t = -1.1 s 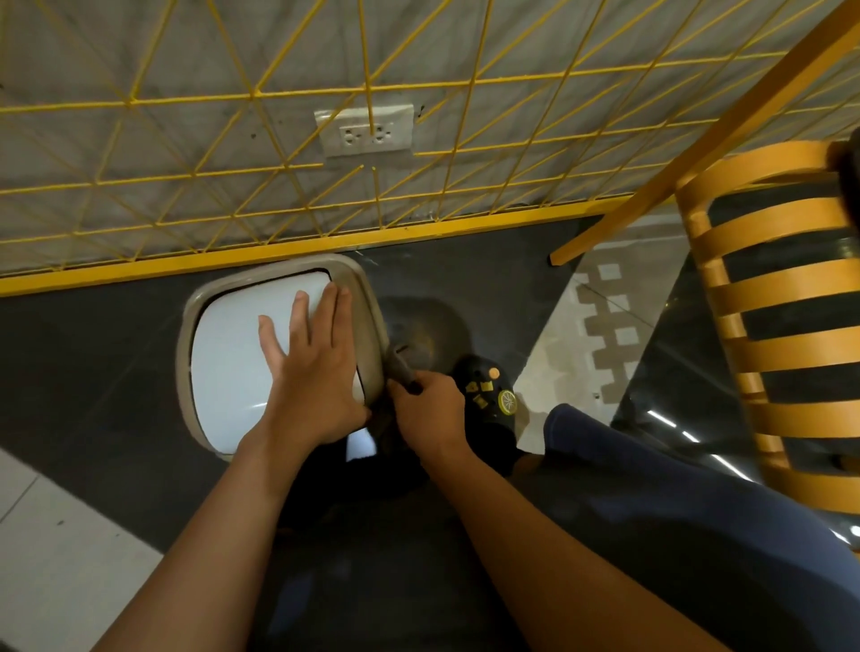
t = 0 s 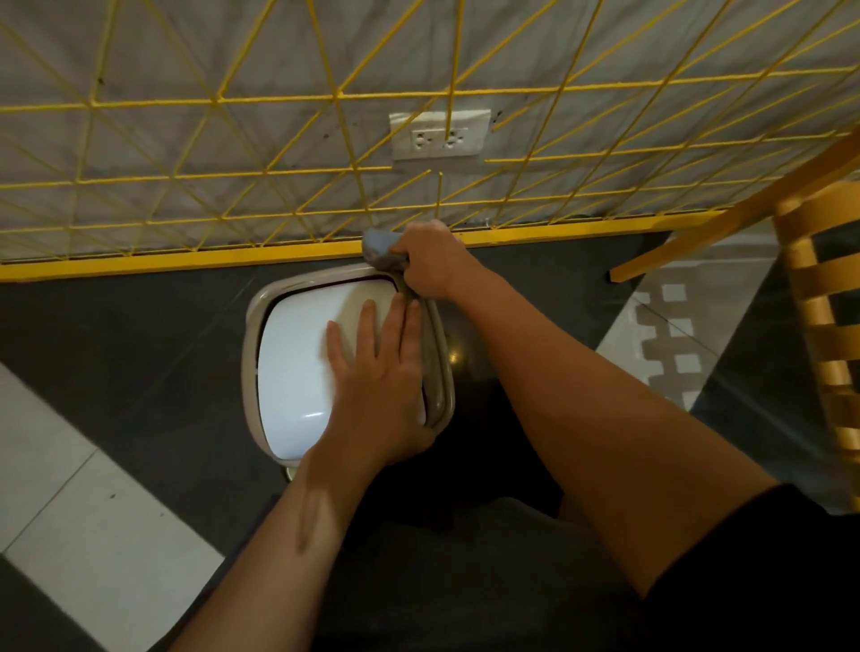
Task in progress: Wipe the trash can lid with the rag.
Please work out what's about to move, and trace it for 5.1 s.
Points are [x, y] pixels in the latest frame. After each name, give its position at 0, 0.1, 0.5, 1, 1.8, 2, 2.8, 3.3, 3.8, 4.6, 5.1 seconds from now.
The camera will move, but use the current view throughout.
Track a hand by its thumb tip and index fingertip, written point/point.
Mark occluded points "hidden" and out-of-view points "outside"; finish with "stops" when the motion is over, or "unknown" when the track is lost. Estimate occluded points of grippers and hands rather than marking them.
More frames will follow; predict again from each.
beige trash can with white swing lid: [347, 366] [346, 367] [356, 371] [382, 337] [382, 329] [386, 326] [391, 335] stops
gray rag: [384, 249] [386, 247] [455, 287] [455, 411] [471, 298] [475, 325] [489, 346] [317, 260] [334, 244] [329, 267] [302, 327]
left hand: [446, 412]/[410, 287] [461, 417]/[412, 288] [428, 460]/[427, 353] [314, 429]/[359, 320] [422, 386]/[378, 302] [420, 389]/[380, 306] [437, 358]/[389, 278] [323, 294]/[292, 210] [327, 247]/[315, 224] [341, 279]/[316, 240] [294, 326]/[292, 313]
right hand: [404, 259]/[401, 247] [396, 261]/[400, 260] [436, 307]/[458, 292] [450, 396]/[463, 393] [484, 337]/[471, 307] [485, 392]/[464, 361] [501, 324]/[485, 299] [409, 296]/[411, 250] [367, 330]/[392, 256] stops

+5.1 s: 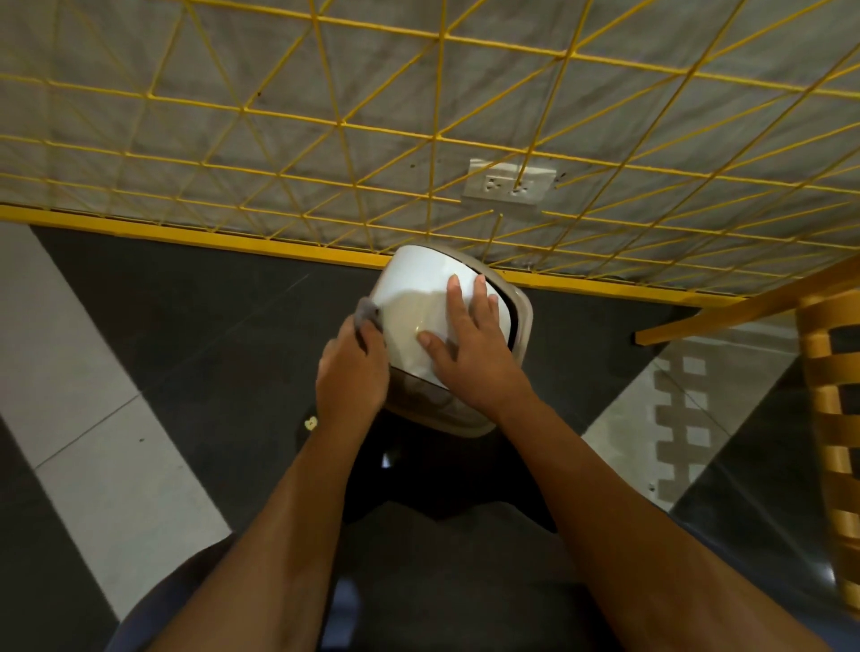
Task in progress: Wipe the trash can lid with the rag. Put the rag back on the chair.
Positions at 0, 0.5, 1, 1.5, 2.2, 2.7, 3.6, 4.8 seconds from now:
beige trash can with white swing lid: [443, 336] [447, 336] [450, 341] [453, 337] [450, 335] [446, 336] [451, 336] [600, 396]
gray rag: [367, 316] [374, 296] [363, 345] [491, 308] [506, 310] [502, 299] [551, 402] outside
left hand: [363, 312]/[359, 303] [369, 298]/[366, 293] [370, 352]/[332, 320] [390, 293]/[379, 258] [388, 300]/[380, 263] [391, 367]/[341, 368] [359, 310]/[382, 294] outside
right hand: [420, 329]/[455, 272] [421, 330]/[454, 273] [435, 306]/[464, 263] [483, 317]/[498, 277] [497, 334]/[504, 298] [520, 257]/[502, 277] [552, 378]/[525, 379] outside

